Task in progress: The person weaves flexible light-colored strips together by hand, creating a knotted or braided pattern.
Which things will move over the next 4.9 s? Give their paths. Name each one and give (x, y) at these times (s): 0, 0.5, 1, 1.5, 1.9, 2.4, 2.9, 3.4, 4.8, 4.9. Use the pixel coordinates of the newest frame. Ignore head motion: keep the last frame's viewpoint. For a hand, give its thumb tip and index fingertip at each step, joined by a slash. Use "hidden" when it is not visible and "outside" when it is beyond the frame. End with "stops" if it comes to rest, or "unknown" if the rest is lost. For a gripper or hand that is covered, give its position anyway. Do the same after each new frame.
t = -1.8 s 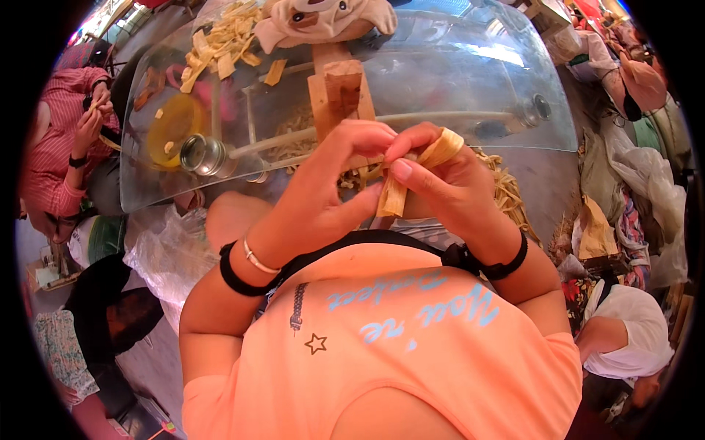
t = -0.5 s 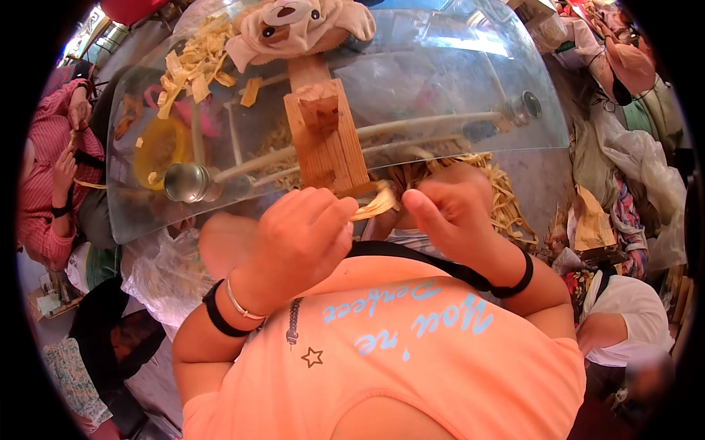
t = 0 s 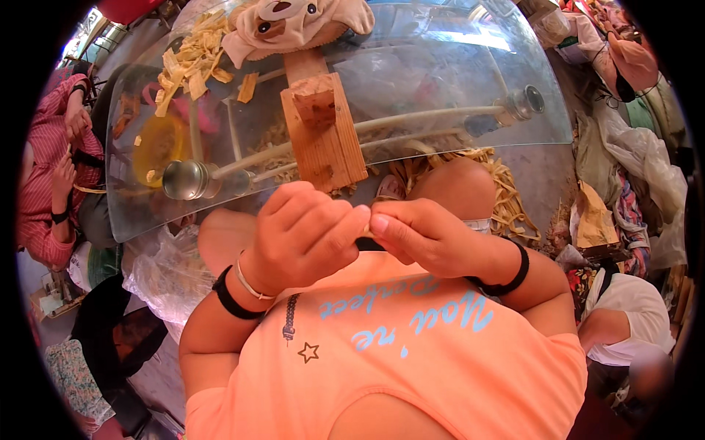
long pale yellow flexible strip: (372, 209) (362, 238) (378, 211) (315, 149) (353, 160) (386, 273) (406, 181) (428, 199) (424, 190) (418, 189)
left hand: (338, 218)/(362, 208) (335, 242)/(327, 236) (357, 227)/(342, 195) (302, 159)/(297, 157) (341, 167)/(329, 138) (397, 222)/(400, 195) (382, 236)/(364, 234) (373, 232)/(388, 205) (378, 229)/(373, 219) (360, 227)/(355, 221)
right hand: (376, 225)/(386, 245) (380, 231)/(393, 237) (358, 223)/(354, 195) (344, 147)/(347, 139) (345, 186)/(338, 175) (398, 281)/(391, 287) (386, 213)/(378, 235) (395, 239)/(382, 220) (391, 198)/(405, 208) (389, 192)/(406, 201)

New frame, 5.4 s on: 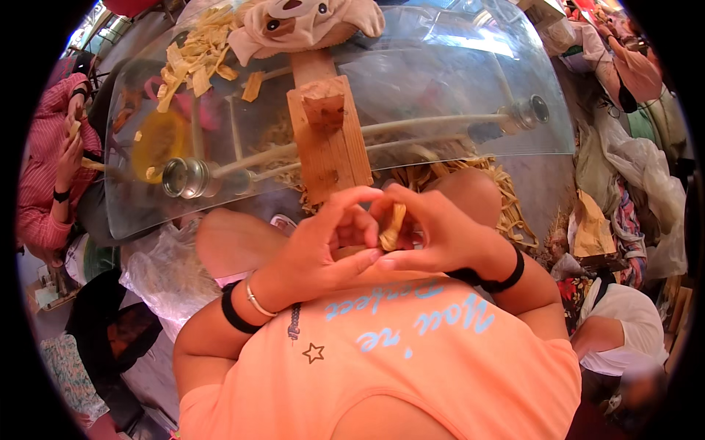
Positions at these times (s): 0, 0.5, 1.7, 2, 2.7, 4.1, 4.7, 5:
long pale yellow flexible strip: (392, 228) (322, 161) (406, 230) (403, 191) (420, 207) (384, 221) (376, 231) (347, 188)
left hand: (372, 253)/(373, 193) (314, 160)/(308, 159) (392, 233)/(381, 206) (372, 237)/(382, 228) (374, 222)/(379, 193) (369, 240)/(370, 224) (366, 258)/(365, 204) (328, 199)/(322, 184)
right hand: (378, 255)/(386, 221) (358, 139)/(367, 132) (390, 247)/(403, 280) (392, 190)/(374, 219) (383, 211)/(386, 208) (435, 155)/(431, 200) (368, 252)/(363, 222) (365, 176)/(373, 166)

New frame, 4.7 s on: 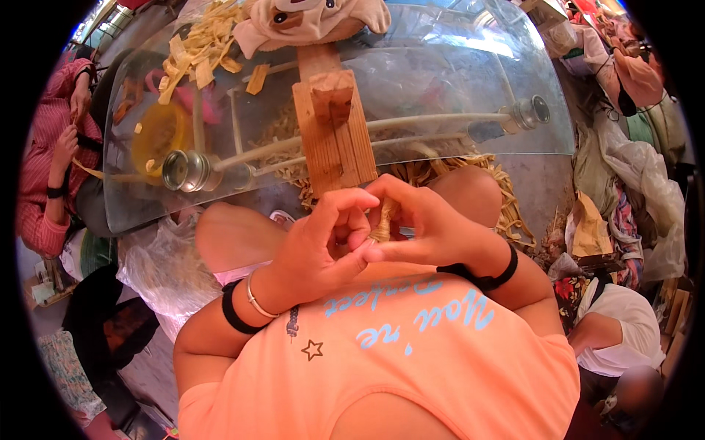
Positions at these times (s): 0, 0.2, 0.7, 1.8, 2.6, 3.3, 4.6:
long pale yellow flexible strip: (381, 225) (352, 182) (314, 169) (395, 257) (397, 239) (417, 224) (420, 238)
left hand: (370, 253)/(370, 198) (332, 193)/(327, 178) (293, 175)/(295, 162) (357, 228)/(365, 225) (376, 236)/(378, 232) (379, 237)/(385, 200) (359, 254)/(375, 232)
right hand: (373, 246)/(368, 216) (371, 170)/(378, 161) (370, 184)/(373, 151) (399, 265)/(430, 285) (383, 243)/(401, 273) (395, 247)/(396, 234) (403, 236)/(421, 259)

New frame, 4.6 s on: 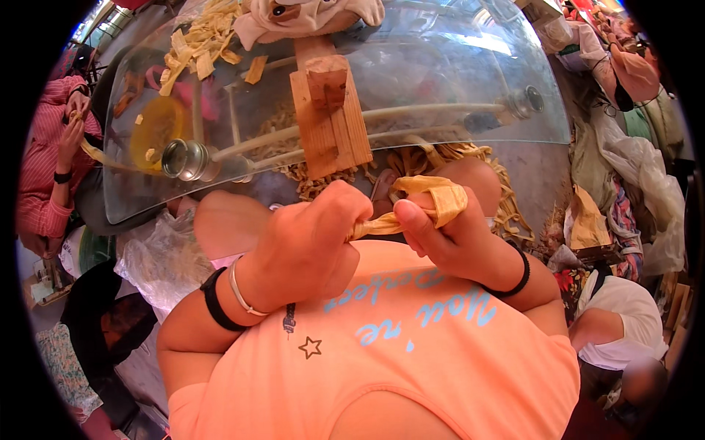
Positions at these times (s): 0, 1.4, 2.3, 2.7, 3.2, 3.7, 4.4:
long pale yellow flexible strip: (413, 211) (308, 136) (374, 258) (406, 172) (416, 215) (410, 225) (418, 215)
left hand: (352, 230)/(367, 205) (296, 139)/(298, 133) (400, 213)/(395, 177) (371, 221)/(367, 210) (363, 209)/(367, 173) (381, 208)/(368, 192) (376, 244)/(380, 211)
right hand: (396, 209)/(416, 235) (367, 127)/(378, 115) (370, 280)/(391, 271) (383, 181)/(364, 205) (376, 224)/(376, 196) (375, 216)/(388, 199) (381, 227)/(400, 235)

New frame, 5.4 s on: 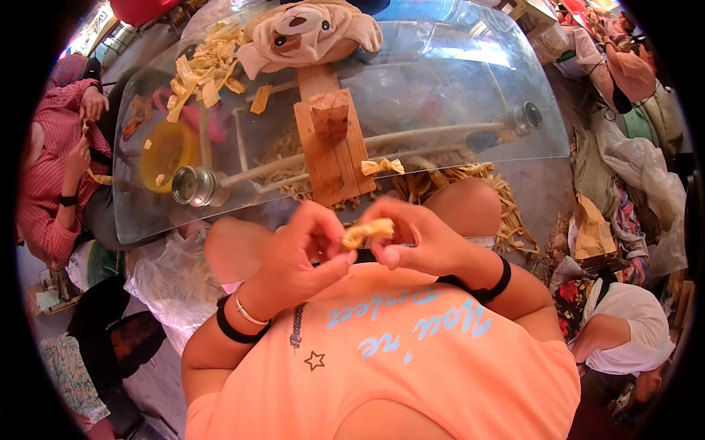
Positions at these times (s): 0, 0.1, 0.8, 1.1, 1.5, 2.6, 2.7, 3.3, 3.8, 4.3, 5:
long pale yellow flexible strip: (366, 232) (376, 228) (338, 160) (306, 161) (311, 206) (407, 230) (416, 213) (418, 231) (408, 240) (401, 229) (391, 234)
left hand: (349, 253)/(333, 228) (360, 244)/(345, 233) (325, 164)/(313, 167) (301, 169)/(291, 176) (317, 211)/(305, 212) (391, 239)/(381, 221) (386, 236)/(374, 227) (368, 232)/(371, 212) (371, 246)/(363, 243) (375, 250)/(365, 218) (328, 250)/(324, 245)
right hand: (368, 258)/(373, 249) (361, 243)/(363, 221) (360, 153)/(369, 141) (395, 145)/(401, 140) (370, 226)/(371, 214) (389, 248)/(404, 274) (387, 231)/(391, 255) (384, 251)/(385, 231) (389, 229)/(405, 228) (392, 226)/(397, 244) (417, 207)/(429, 243)

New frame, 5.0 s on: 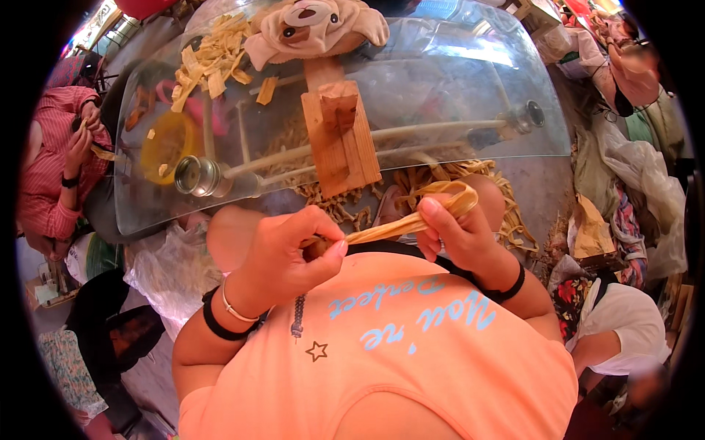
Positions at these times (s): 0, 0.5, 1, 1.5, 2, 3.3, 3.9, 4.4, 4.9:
long pale yellow flexible strip: (397, 225) (383, 214) (324, 147) (329, 223) (449, 238) (433, 222) (435, 235) (416, 218) (386, 251)
left hand: (334, 241)/(329, 235) (366, 234)/(353, 198) (322, 154)/(311, 156) (328, 233)/(315, 220) (349, 268)/(347, 264) (395, 251)/(406, 221) (394, 231)/(395, 220) (351, 237)/(350, 245) (356, 261)/(359, 250)
right hand: (423, 199)/(434, 236) (379, 251)/(375, 205) (371, 139)/(377, 130) (354, 236)/(345, 200) (586, 167)/(571, 196) (416, 244)/(406, 233) (400, 231)/(419, 225) (420, 222)/(425, 232) (393, 267)/(400, 251)

